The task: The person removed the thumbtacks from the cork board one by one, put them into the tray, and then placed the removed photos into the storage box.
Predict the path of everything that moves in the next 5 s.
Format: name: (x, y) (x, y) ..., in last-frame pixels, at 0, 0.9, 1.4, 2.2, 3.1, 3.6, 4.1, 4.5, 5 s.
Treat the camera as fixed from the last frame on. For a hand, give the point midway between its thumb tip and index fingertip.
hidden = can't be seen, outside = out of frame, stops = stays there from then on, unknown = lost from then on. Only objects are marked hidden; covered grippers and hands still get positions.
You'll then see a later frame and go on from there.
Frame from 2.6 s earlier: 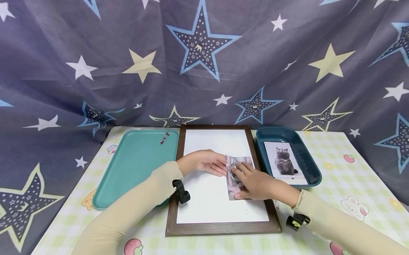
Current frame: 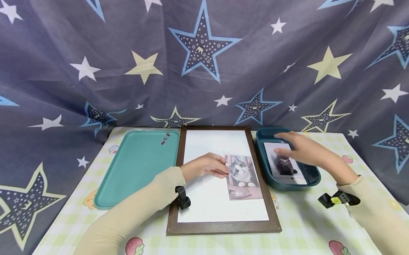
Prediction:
pink photo of a grey and white cat: (242, 176) (242, 177) (243, 176) (243, 175) (237, 173) (235, 172) (238, 163) (243, 154) (253, 146)
left hand: (224, 168) (222, 169) (223, 171) (223, 167) (219, 164) (218, 161) (220, 154) (223, 145) (233, 138)
right hand: (267, 143) (301, 149) stops

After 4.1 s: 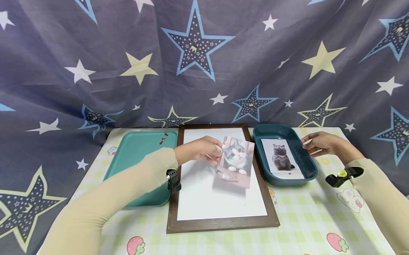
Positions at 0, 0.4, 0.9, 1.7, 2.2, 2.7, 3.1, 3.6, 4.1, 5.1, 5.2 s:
pink photo of a grey and white cat: (235, 161) (240, 151) (249, 143) (260, 140) (264, 138) (265, 139) (267, 140) (270, 141) (273, 143) stops
left hand: (217, 152) (220, 143) (229, 136) (240, 132) (243, 130) (246, 132) (249, 134) (252, 135) (256, 137) stops

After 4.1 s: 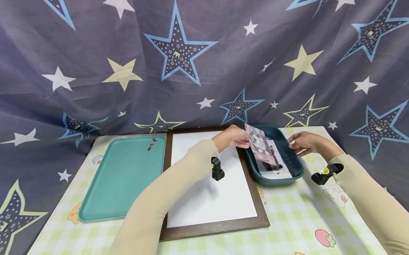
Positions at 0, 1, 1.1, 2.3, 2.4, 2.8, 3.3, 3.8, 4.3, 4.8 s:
pink photo of a grey and white cat: (260, 145) (261, 147) (261, 147) (263, 150) stops

